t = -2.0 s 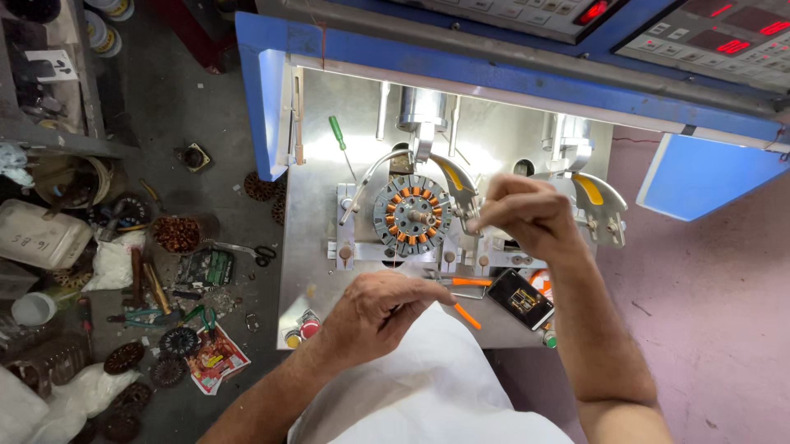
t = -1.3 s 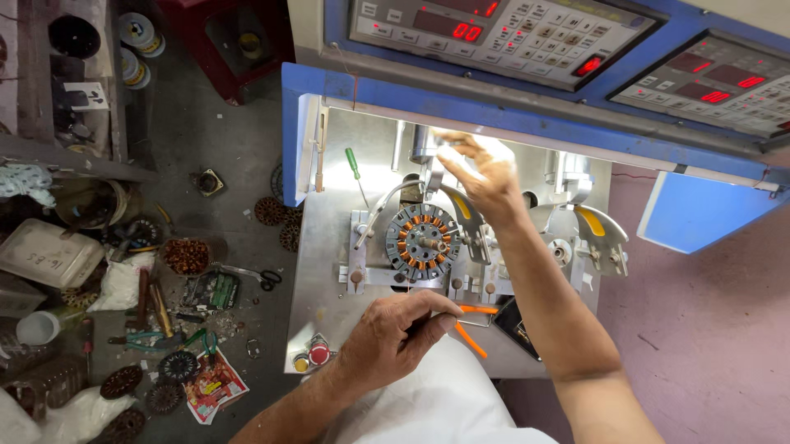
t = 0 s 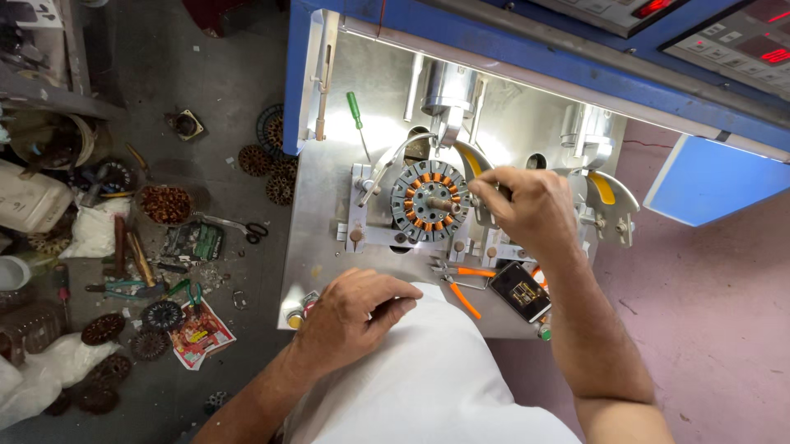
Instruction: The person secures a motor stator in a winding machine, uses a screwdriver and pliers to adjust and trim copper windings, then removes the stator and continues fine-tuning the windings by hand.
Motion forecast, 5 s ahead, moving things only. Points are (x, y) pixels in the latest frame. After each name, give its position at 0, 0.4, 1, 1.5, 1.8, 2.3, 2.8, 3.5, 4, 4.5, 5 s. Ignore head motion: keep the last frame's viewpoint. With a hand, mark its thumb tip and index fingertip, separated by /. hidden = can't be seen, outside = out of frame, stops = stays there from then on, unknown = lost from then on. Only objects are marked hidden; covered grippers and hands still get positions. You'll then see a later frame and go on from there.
left hand: (410, 307)/(411, 299) (402, 301)/(401, 292) (387, 295)/(387, 286) (430, 237)/(432, 214) (425, 233)/(426, 207) (438, 233)/(445, 226) (440, 219)/(438, 215) (432, 214)/(431, 212) (439, 250)/(441, 246) (429, 230)/(426, 222) (441, 232)/(429, 223)
right hand: (473, 184)/(477, 184) (467, 218)/(473, 221) (484, 237)/(493, 233) (441, 232)/(456, 219) (438, 215)/(444, 216) (443, 232)/(450, 230) (438, 243)/(442, 231) (448, 225)/(452, 226) (440, 224)/(449, 222) (448, 249)/(453, 238) (440, 254)/(435, 251)

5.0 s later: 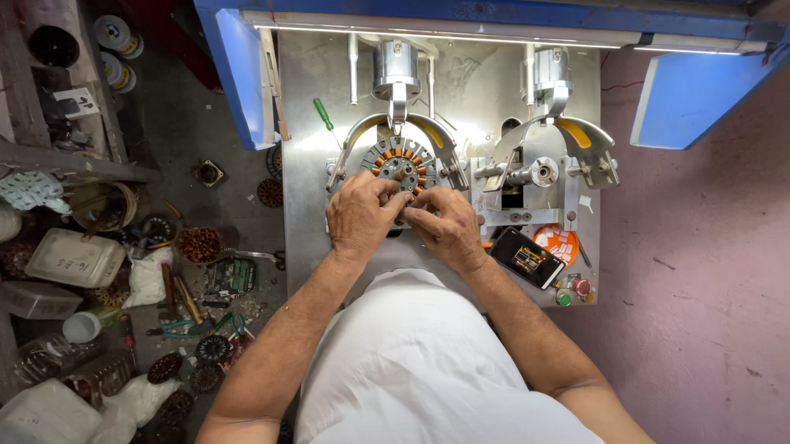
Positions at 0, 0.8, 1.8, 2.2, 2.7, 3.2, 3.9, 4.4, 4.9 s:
orange-handled cutting pliers: (485, 245) (485, 245) (485, 245) (485, 245) (485, 245) (485, 245) (485, 245) (485, 245) (463, 248)
left hand: (408, 197)/(396, 193) (394, 211)/(399, 212) (394, 210)/(399, 210) (400, 199)/(405, 194) (390, 193)/(395, 191) (404, 200)/(411, 196) (412, 199)/(410, 195) (381, 211)/(391, 213) (406, 203)/(409, 205)
right hand: (411, 218)/(403, 214) (411, 185)/(409, 178) (416, 184)/(414, 175) (416, 198)/(417, 191) (413, 200)/(411, 191) (424, 187)/(425, 179) (413, 184)/(411, 178) (397, 196)/(405, 190) (420, 231)/(425, 221)

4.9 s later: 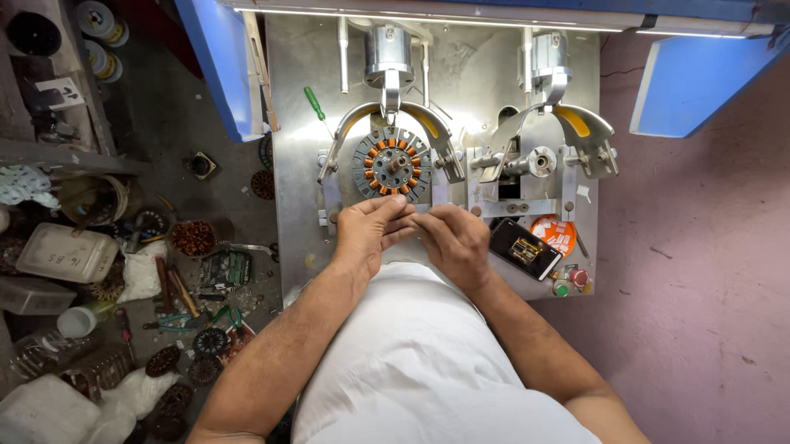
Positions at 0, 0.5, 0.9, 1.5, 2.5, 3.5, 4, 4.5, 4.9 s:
orange-handled cutting pliers: (447, 252) (448, 251) (448, 252) (423, 240) (417, 228) hidden hidden hidden (405, 271)
left hand: (400, 200)/(403, 201) (400, 214)/(401, 214) (399, 216)/(400, 216) (397, 217)/(398, 216) (396, 222)/(397, 223) unknown
right hand: (414, 229)/(419, 218) (454, 263)/(455, 234) (445, 263)/(444, 232) (425, 246)/(417, 230) (419, 247)/(413, 218) (416, 242)/(407, 229) (425, 231)/(421, 223) (430, 256)/(427, 239) (448, 278)/(445, 267)

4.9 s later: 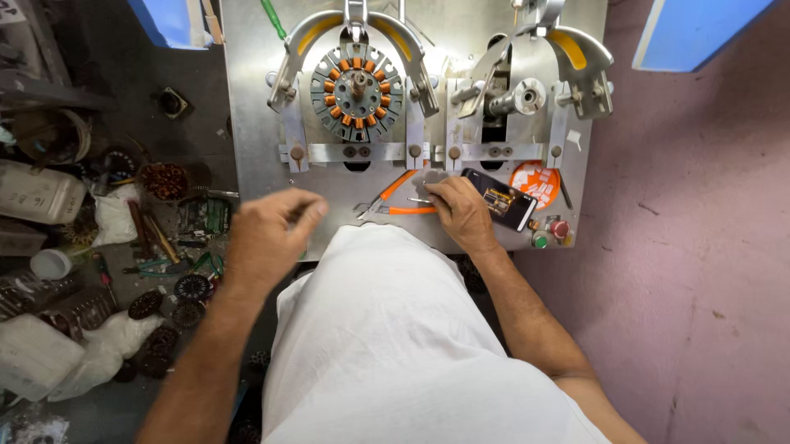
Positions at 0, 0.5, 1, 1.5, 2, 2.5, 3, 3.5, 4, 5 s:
metal hex key: (422, 201) hidden hidden hidden hidden (408, 139) (406, 138) (409, 134) (407, 142) (400, 137)
left hand: (324, 206)/(321, 204) (368, 215)/(364, 195) (352, 167)/(346, 159) (360, 123)/(358, 114) (348, 132)/(337, 116) (351, 131)/(338, 116) (347, 142)/(333, 133) (348, 141)/(332, 132) (352, 135)/(338, 121) (372, 124)/(370, 113)
right hand: (432, 198)/(428, 186) (426, 204)/(419, 194) (421, 179)/(426, 172) (398, 155)/(393, 144) (388, 151)/(388, 156) (394, 143)/(392, 138) (390, 146)/(391, 151) (387, 140)/(388, 148) (393, 135)/(396, 148) (402, 146)/(390, 161)

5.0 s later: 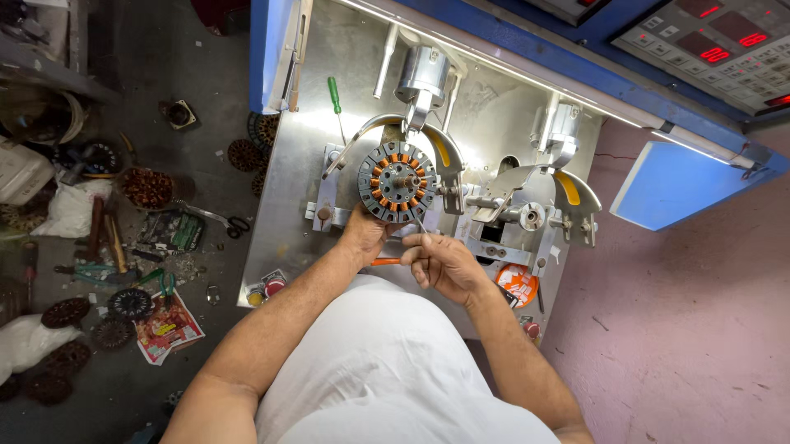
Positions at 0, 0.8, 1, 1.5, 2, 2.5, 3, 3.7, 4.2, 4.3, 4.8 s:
copper-wound motor stator with shaft: (397, 183) (400, 182) (399, 181) (406, 179) (409, 177) (412, 160) (351, 264) (332, 309) (322, 354) (323, 360) (324, 373)
metal hex key: (417, 222) (418, 231) (419, 230) (397, 251) (373, 256) stops
left hand: (401, 206)/(401, 195) (353, 191)/(368, 189) (359, 183)/(372, 182) (374, 176)/(387, 179) (371, 170)/(383, 174) (372, 162)/(389, 164) (323, 260)/(348, 197) (317, 334)/(326, 258) (318, 373)/(310, 304) (318, 380)/(307, 311) (323, 394)/(302, 329)
right hand: (426, 237)/(411, 244) (420, 246)/(425, 240) (435, 242)/(429, 233) (418, 277)/(410, 260) (417, 213)/(442, 181) (419, 166)/(428, 159) (426, 252)/(405, 245) (394, 289)/(377, 276) (385, 357)/(373, 284) (369, 369)/(362, 310) (345, 378)/(341, 362)

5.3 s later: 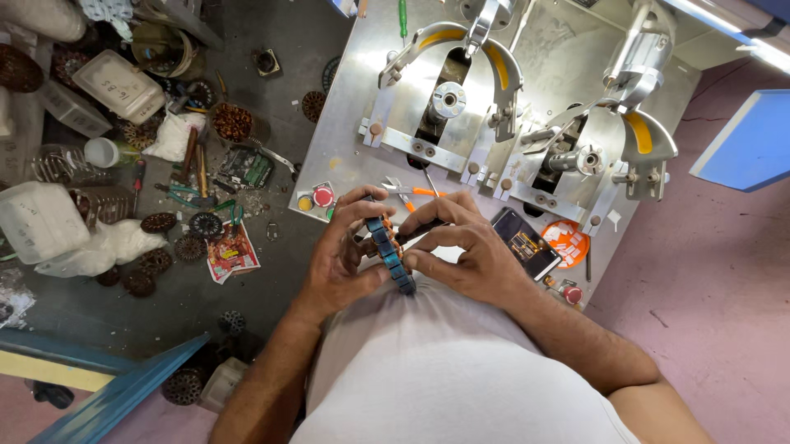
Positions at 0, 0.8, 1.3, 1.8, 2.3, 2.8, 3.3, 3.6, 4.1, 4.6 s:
copper-wound motor stator with shaft: (390, 254) (402, 255) (406, 257) (408, 262) (405, 247) (352, 202) (304, 144) (299, 133) (294, 126) (277, 120)
green-handled screwdriver: (404, 23) (404, 23) (404, 23) (404, 23) (404, 23) (404, 23) (416, 22) (424, 22) (438, 21) (429, 87)
left hand: (387, 274)/(383, 210) (389, 260)/(396, 211) (397, 263)/(398, 213) (401, 270)/(394, 217) (390, 252)/(392, 199) (361, 230)/(340, 152) (291, 167)/(309, 96) (281, 153)/(308, 87) (280, 147)/(302, 86) (260, 140)/(292, 78)
right hand: (408, 266)/(407, 256) (413, 255)/(414, 250) (424, 247)/(415, 245) (419, 259)/(416, 253) (420, 247)/(416, 232) (414, 133)/(408, 100) (432, 43)/(437, 28) (407, 33)/(426, 12) (450, 30)/(448, 19) (391, 81)/(409, 65)

